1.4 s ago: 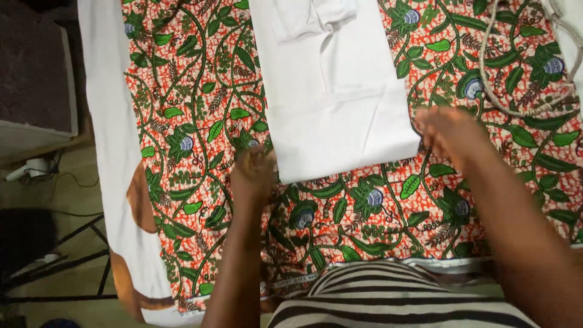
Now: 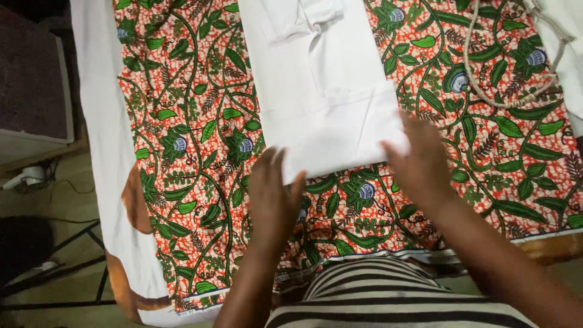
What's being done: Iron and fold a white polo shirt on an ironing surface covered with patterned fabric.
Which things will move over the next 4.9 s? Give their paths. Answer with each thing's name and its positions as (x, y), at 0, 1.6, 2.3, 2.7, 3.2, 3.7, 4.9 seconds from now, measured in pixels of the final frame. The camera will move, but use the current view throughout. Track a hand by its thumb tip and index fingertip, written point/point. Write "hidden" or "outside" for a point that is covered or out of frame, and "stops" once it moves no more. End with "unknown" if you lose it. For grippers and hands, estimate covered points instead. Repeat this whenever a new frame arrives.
cream and purple steam iron: hidden (454, 13) (343, 129) (337, 141) (322, 138) (319, 116) (385, 151)
left hand: (305, 174)/(280, 150) (275, 195)/(250, 176) (277, 173)/(269, 177) (277, 175)/(270, 179) (272, 176)/(271, 177) (274, 183)/(271, 180) (324, 131)/(307, 101)
right hand: (383, 144)/(400, 110) (449, 33)/(448, 11) (335, 133)/(333, 91) (322, 142)/(320, 109) (308, 137)/(315, 101) (307, 110)/(328, 84) (387, 128)/(396, 111)

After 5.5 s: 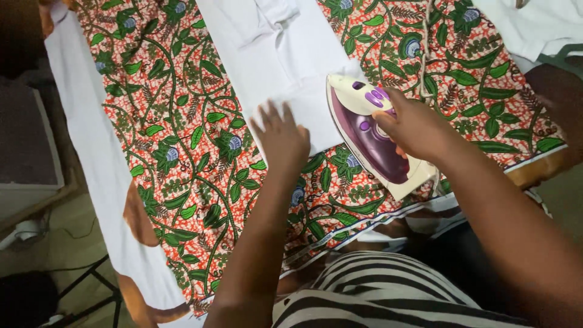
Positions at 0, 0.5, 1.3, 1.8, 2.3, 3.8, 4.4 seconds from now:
cream and purple steam iron: (377, 133) (391, 111) (378, 129) (371, 100) (367, 113) (363, 136) (319, 138)
left hand: (303, 126)/(284, 102) (328, 121)/(315, 94) (325, 118)/(306, 93) (324, 116)/(306, 93) (293, 125)/(287, 113) (272, 171)/(250, 154) (271, 173)/(246, 152)
right hand: (375, 117)/(385, 86) (392, 86)/(397, 76) (384, 120)/(385, 93) (368, 78)/(369, 67) (364, 97)/(375, 72) (356, 122)/(362, 109) (313, 129)/(315, 104)

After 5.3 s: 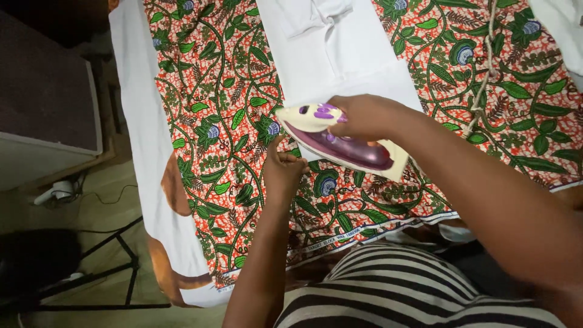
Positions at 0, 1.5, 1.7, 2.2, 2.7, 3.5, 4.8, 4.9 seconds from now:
white polo shirt with teal trim: (334, 56) (334, 56) (334, 56) (334, 56) (340, 41) (363, 125) (336, 82) (337, 83)
cream and purple steam iron: (343, 138) (449, 110) (470, 93) (512, 54) (504, 76) stops
left hand: (304, 161)/(281, 137) (356, 155)/(329, 118) (335, 157)/(328, 131) (315, 157)/(319, 138) (316, 148)/(321, 131) (318, 200)/(325, 191) (268, 36)/(264, 37) (268, 38)/(263, 37)
right hand: (331, 133)/(330, 106) (445, 91)/(463, 81) (470, 72)/(491, 62) (471, 91)/(475, 57) (407, 133)/(400, 104) (491, 161)/(481, 147) (372, 14)/(374, 7) (371, 14)/(375, 7)

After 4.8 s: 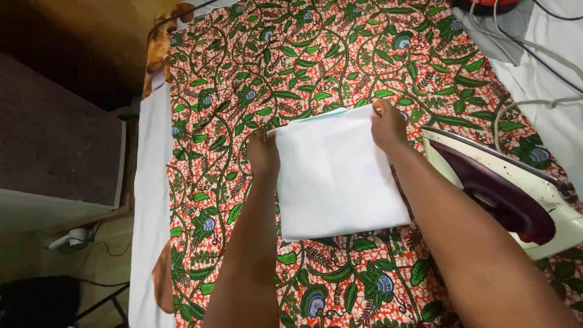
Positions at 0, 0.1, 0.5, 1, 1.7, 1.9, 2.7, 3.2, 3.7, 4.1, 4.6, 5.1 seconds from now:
cream and purple steam iron: (499, 194) (499, 194) (499, 194) (499, 194) (499, 194) (499, 194) (499, 194) (499, 194) (515, 208) (522, 178) (343, 266) (312, 277)
left hand: (272, 133)/(269, 133) (273, 135)/(269, 133) (266, 134)/(265, 130) (278, 136)/(265, 132) (330, 144)/(316, 124) (322, 169)/(302, 142) (295, 269)/(284, 243) (347, 287)/(334, 246) (308, 295)/(295, 266) (306, 295)/(294, 271) (296, 291)/(288, 274) (290, 288)/(284, 273)
right hand: (372, 116)/(374, 110) (371, 116)/(375, 110) (369, 109)/(374, 107) (362, 116)/(367, 99) (335, 144)/(336, 119) (344, 147)/(354, 120) (386, 274)/(377, 239) (371, 292)/(358, 256) (478, 235)/(486, 221) (481, 206)/(494, 190) (341, 261)/(349, 237) (305, 270)/(315, 235)

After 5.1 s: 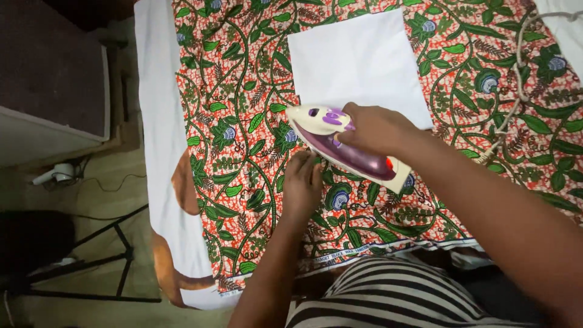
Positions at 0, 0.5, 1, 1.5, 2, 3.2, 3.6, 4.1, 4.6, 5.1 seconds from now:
cream and purple steam iron: (346, 146) (345, 152) (367, 133) (380, 91) (405, 119) (436, 118) (403, 61) (414, 59) (429, 113) (469, 113)
left hand: (319, 165)/(313, 155) (311, 165)/(310, 160) (322, 147)/(317, 128) (332, 135)/(323, 133) (357, 114)/(349, 90) (373, 109)/(366, 83) (372, 111)/(364, 84) (372, 110)/(364, 83) (372, 109)/(365, 82) (341, 96)/(323, 77)
right hand: (341, 138)/(348, 114) (335, 146)/(341, 119) (371, 124)/(369, 108) (384, 78)/(395, 44) (409, 107)/(419, 74) (438, 108)/(448, 71) (404, 48)/(412, 16) (419, 37)/(428, 9) (428, 104)/(437, 72) (472, 104)/(491, 70)

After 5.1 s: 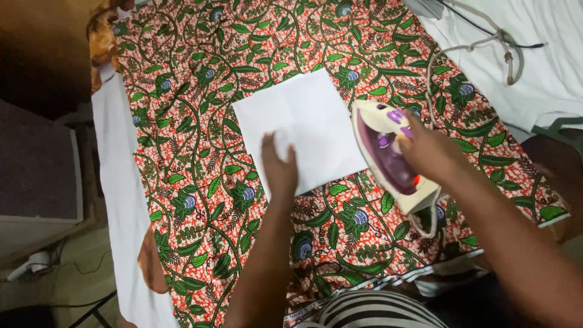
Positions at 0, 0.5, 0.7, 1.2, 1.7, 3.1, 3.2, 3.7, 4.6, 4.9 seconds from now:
white polo shirt with teal trim: (302, 135) (302, 135) (302, 135) (304, 134) (281, 135) (310, 183) stops
cream and purple steam iron: (394, 155) (445, 123) (429, 134) (429, 134) (429, 134) (443, 160) (418, 184) (287, 215) (324, 260) (369, 215)
left hand: (290, 147)/(270, 133) (264, 137)/(258, 141) (265, 135)/(260, 137) (262, 125)/(264, 122) (258, 75)/(226, 57) (314, 251)/(302, 230) (313, 255)/(300, 236) (295, 260)/(292, 249) (266, 221)/(265, 213) (300, 203)/(292, 187)
right hand: (402, 141)/(411, 109) (408, 149)/(399, 123) (397, 164)/(387, 141) (313, 189)/(304, 171) (318, 176)/(313, 165) (453, 151)/(450, 145) (437, 177)/(427, 164) (303, 212)/(296, 194) (343, 254)/(324, 219) (386, 218)/(374, 183)

